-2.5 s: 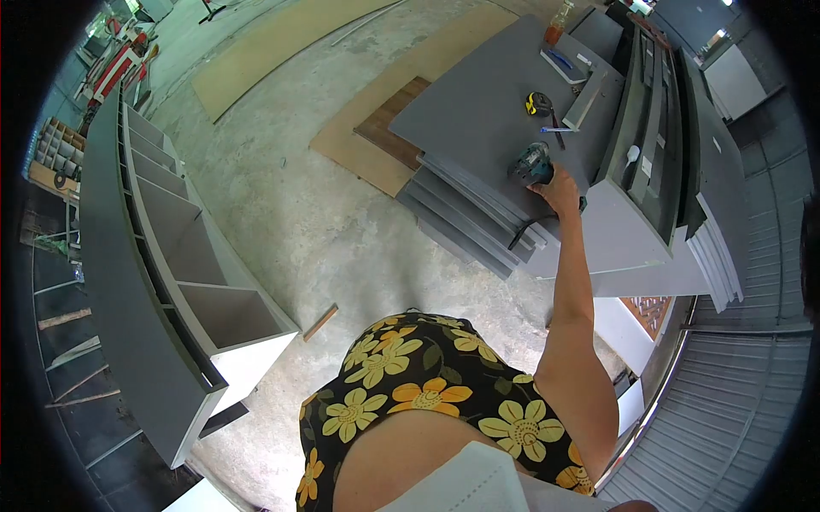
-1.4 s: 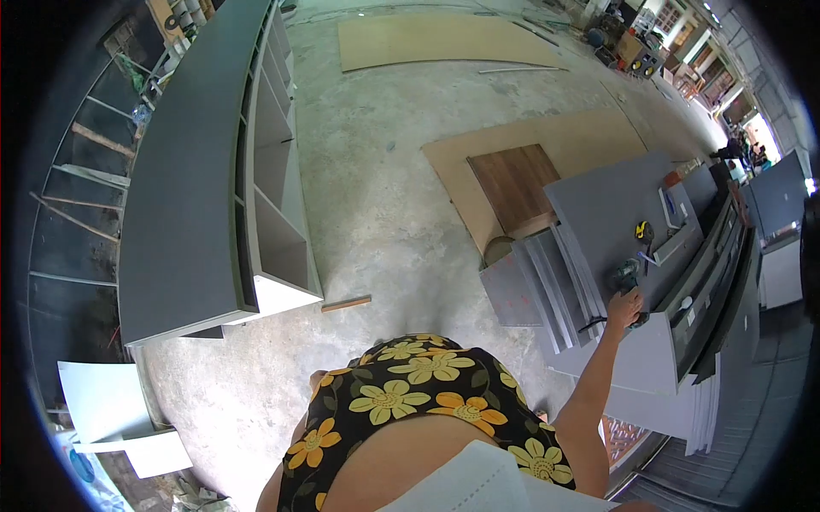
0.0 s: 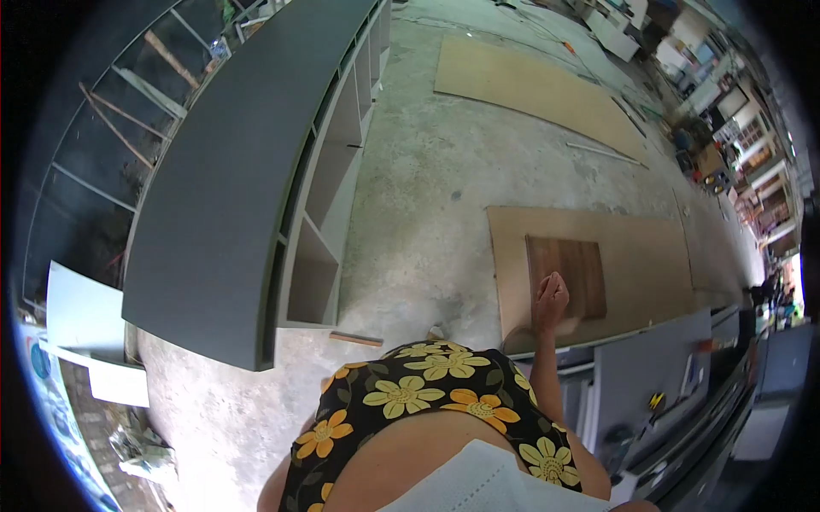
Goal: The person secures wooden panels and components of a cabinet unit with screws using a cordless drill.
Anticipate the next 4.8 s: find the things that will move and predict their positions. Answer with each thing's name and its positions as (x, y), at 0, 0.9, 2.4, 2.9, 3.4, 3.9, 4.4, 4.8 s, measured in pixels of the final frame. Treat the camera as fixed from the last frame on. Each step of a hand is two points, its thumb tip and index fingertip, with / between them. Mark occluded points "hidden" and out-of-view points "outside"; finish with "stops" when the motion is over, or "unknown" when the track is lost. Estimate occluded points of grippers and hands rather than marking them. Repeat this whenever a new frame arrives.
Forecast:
small metal screws: (547, 285) (380, 26) outside outside outside outside outside outside
left hand: (339, 376)/(341, 379) (384, 22)/(384, 27) outside outside outside outside outside outside
right hand: (552, 275)/(543, 287) (452, 12)/(452, 19) outside outside outside outside outside outside

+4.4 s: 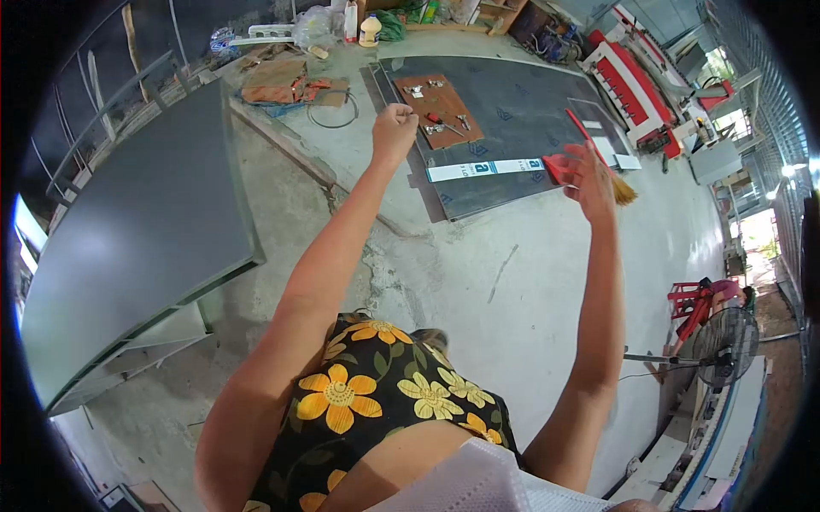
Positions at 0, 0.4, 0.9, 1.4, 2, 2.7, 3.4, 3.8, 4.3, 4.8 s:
small metal screws: (407, 115) (510, 114) (549, 113) hidden hidden hidden (644, 125) (647, 137) (648, 141) (661, 137)
left hand: (413, 116)/(408, 113) (519, 113)/(510, 109) (556, 115)/(547, 110) (576, 93)/(568, 90) (608, 105)/(601, 102) (629, 116)/(624, 114) (645, 123)/(642, 122) (647, 134)/(645, 134) (648, 140)/(646, 139) (660, 135)/(659, 135)
right hand: (587, 144)/(566, 151) (654, 145)/(637, 148) (658, 135)/(644, 137) (661, 111)/(651, 114) (662, 121)/(654, 124) (665, 116)/(659, 119) (660, 106)/(656, 110) (660, 117)/(657, 121) (659, 134)/(657, 138) (670, 136)/(667, 140)

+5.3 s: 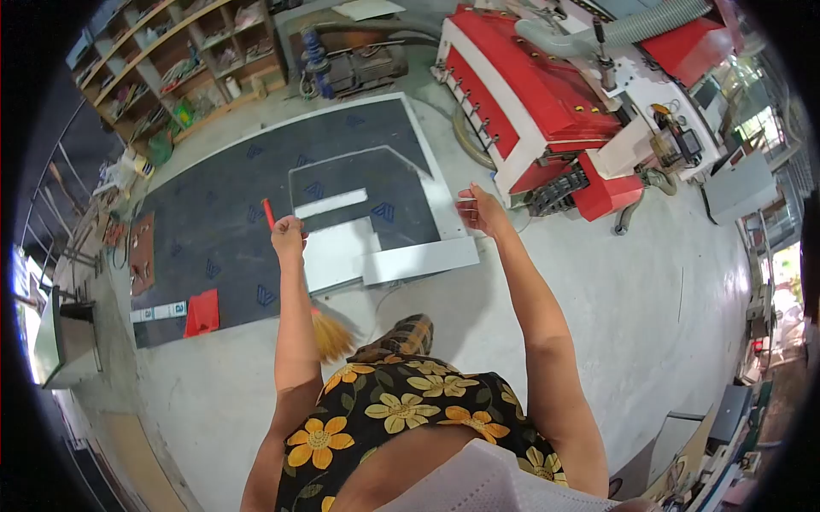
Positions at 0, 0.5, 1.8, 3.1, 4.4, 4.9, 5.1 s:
small metal screws: (284, 227) (393, 147) hidden hidden hidden hidden hidden
left hand: (295, 219)/(294, 217) (403, 139)/(400, 139) (692, 84)/(683, 72) unknown
right hand: (472, 183)/(459, 196) (555, 128)/(543, 138) (725, 117)/(716, 116) unknown

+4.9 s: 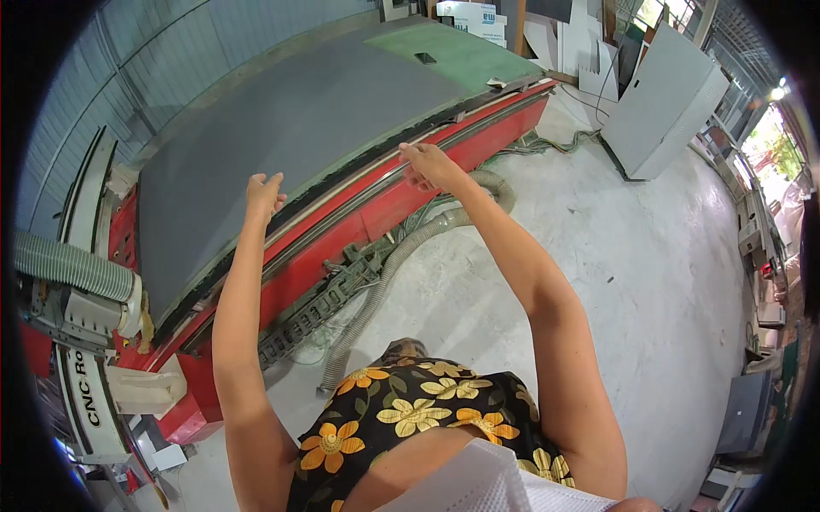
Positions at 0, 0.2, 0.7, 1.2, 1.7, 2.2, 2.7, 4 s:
small metal screws: hidden hidden hidden hidden (520, 101) (526, 93) (527, 90) (550, 139)
left hand: (279, 173)/(262, 176) (319, 151)/(299, 153) (417, 104)/(401, 107) (484, 96)/(471, 98) (526, 102)/(519, 104) (530, 92)/(525, 95) (534, 88)/(521, 91) (554, 136)/(543, 141)
right hand: (401, 143)/(402, 160) (444, 132)/(443, 148) (517, 96)/(513, 109) (562, 99)/(558, 111) (588, 103)/(584, 113) (581, 85)/(578, 93) (560, 83)/(557, 92) (566, 127)/(566, 138)

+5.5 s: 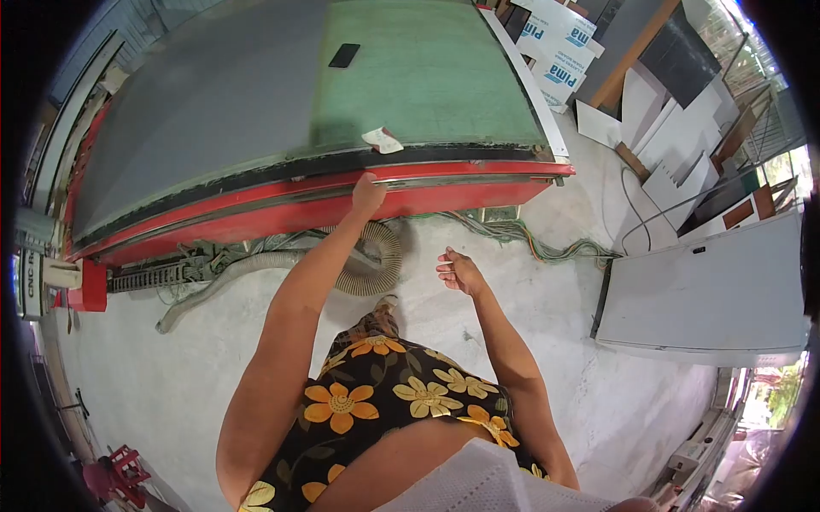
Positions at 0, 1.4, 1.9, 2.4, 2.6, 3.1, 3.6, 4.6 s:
small metal screws: (381, 182) (551, 247) (634, 355) (684, 379) (693, 388) (701, 420) (705, 426) (711, 434)
left hand: (382, 184)/(372, 177) (561, 253)/(553, 245) (637, 361)/(635, 352) (686, 384)/(686, 376) (694, 393)/(694, 385) (702, 425)/(701, 418) (706, 430)/(705, 424) (711, 437)/(711, 432)
right hand: (448, 248)/(439, 260) (584, 304)/(570, 307) (634, 402)/(624, 398) (683, 415)/(677, 410) (689, 417)/(684, 413) (697, 445)/(693, 443) (701, 450)/(697, 448) (706, 451)/(703, 450)

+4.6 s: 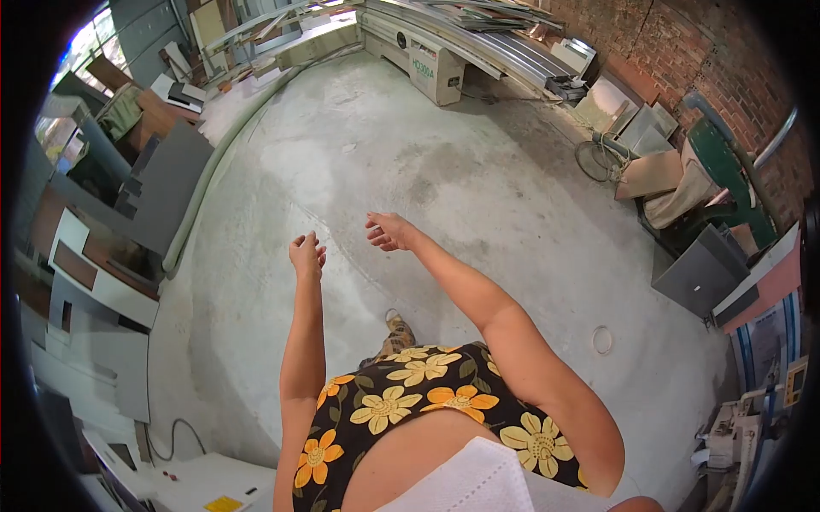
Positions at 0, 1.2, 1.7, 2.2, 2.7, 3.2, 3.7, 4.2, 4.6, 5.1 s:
small metal screws: (304, 241) (339, 89) (340, 58) (349, 38) (341, 31) (341, 21) (339, 20) (353, 17) stops
left hand: (312, 231)/(304, 235) (345, 82)/(338, 91) (345, 53)/(340, 59) (353, 34)/(348, 39) (345, 27)/(341, 33) (345, 18)/(341, 23) (343, 17)/(339, 22) (357, 14)/(353, 18) stops
right hand: (368, 214)/(368, 228) (376, 69)/(376, 79) (375, 41)/(373, 48) (377, 24)/(376, 30) (366, 18)/(365, 23) (361, 13)/(359, 17) (355, 12)/(354, 17) (369, 11)/(368, 15) stops

